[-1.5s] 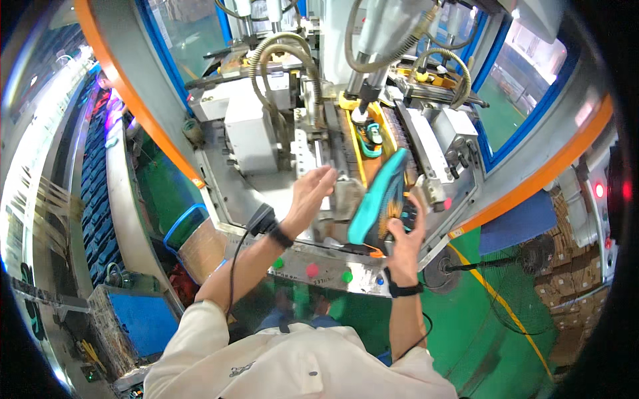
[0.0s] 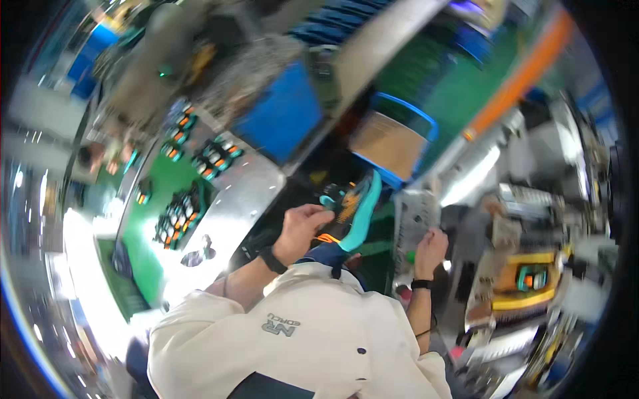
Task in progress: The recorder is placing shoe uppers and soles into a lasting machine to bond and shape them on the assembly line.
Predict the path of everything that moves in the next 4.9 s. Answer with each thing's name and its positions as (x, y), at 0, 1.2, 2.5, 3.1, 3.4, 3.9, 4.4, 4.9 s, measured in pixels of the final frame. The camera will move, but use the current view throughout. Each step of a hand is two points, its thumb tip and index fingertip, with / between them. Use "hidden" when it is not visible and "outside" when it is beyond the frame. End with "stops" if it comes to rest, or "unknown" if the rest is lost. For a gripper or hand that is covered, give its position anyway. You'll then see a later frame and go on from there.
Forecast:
black sneaker with teal sole: (349, 211) (206, 185) (201, 170) hidden hidden hidden hidden (201, 184)
black sneaker with teal sole: hidden (153, 20) (138, 2) (321, 195) (458, 328) (454, 392) (516, 313) (520, 304)
black sneaker with teal sole: hidden hidden hidden (511, 338) (511, 338) (529, 295) (502, 298) (375, 219)
left hand: (330, 215)/(330, 215) (212, 195)/(216, 201) (218, 177)/(212, 180) (305, 170)/(344, 201) (441, 331)/(469, 303) (520, 303)/(528, 289) (481, 272)/(478, 269) (345, 219)/(346, 215)
right hand: (434, 237)/(437, 230) (154, 10)/(157, 1) outside (370, 228)/(379, 189) (446, 327)/(466, 328) outside (525, 310)/(525, 321) (498, 282)/(499, 279)

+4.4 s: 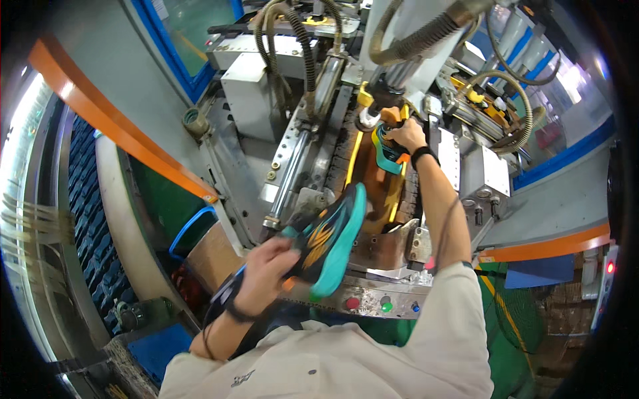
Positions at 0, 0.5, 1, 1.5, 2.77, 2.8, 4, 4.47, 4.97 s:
black sneaker with teal sole: (390, 146) (374, 153) (374, 153) hidden hidden hidden hidden hidden hidden
black sneaker with teal sole: (327, 239) (236, 349) (239, 395) (214, 388) hidden hidden hidden hidden hidden
black sneaker with teal sole: hidden hidden hidden hidden hidden hidden (509, 239) (453, 147) (435, 133)
black sneaker with teal sole: hidden hidden hidden hidden hidden hidden (424, 130) (423, 214) (285, 325)
left hand: (295, 260)/(297, 255) (242, 359)/(242, 353) (245, 391)/(248, 389) (223, 377)/(225, 378) outside outside (437, 142)/(423, 131) (401, 226)/(400, 218) (277, 356)/(280, 353)
right hand: (389, 133)/(405, 127) (330, 206)/(328, 203) (292, 265)/(284, 259) unknown

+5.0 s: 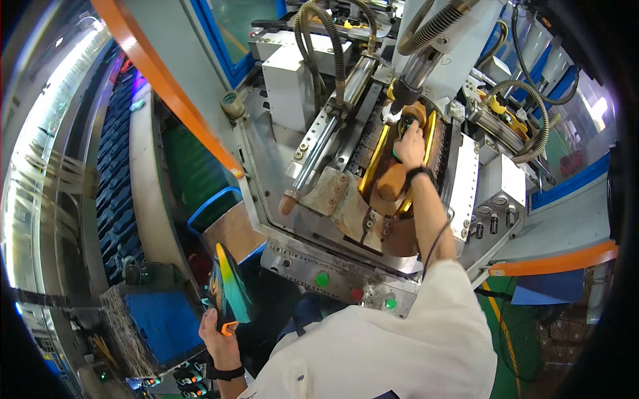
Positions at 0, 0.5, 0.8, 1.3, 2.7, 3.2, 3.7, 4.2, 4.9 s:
black sneaker with teal sole: (407, 132) (400, 144) hidden hidden hidden hidden hidden hidden hidden
black sneaker with teal sole: (228, 289) (246, 333) (234, 372) (194, 394) (214, 398) (214, 398) hidden hidden hidden
left hand: (211, 311)/(215, 310) (241, 352)/(244, 347) (232, 392)/(234, 388) outside/(198, 398) (165, 381)/(169, 378) (147, 346)/(138, 343) (148, 346)/(140, 343) (143, 352)/(137, 348) (62, 337)/(57, 336)
right hand: (398, 139)/(409, 127) (318, 247)/(314, 242) (302, 231)/(300, 227) (106, 275)/(107, 268) (119, 273)/(131, 266) (118, 284)/(129, 281) (119, 291)/(126, 286) (122, 294)/(126, 289) (117, 292)/(121, 290)

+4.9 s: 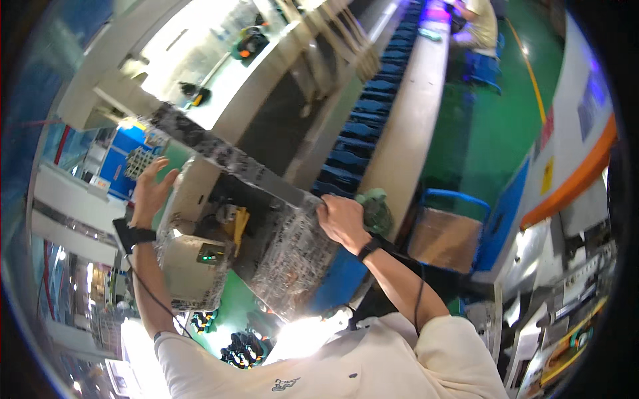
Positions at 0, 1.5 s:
left hand: (175, 172)/(166, 161) (161, 190)/(151, 180)

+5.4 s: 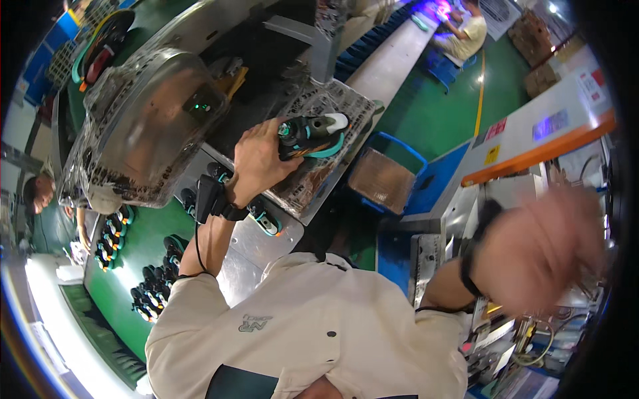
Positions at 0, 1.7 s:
black sneaker with teal sole: (310, 137) (488, 374)
left hand: (294, 158)/(281, 119) (508, 286)/(509, 276)
right hand: (453, 164)/(471, 126) (476, 379)/(478, 384)

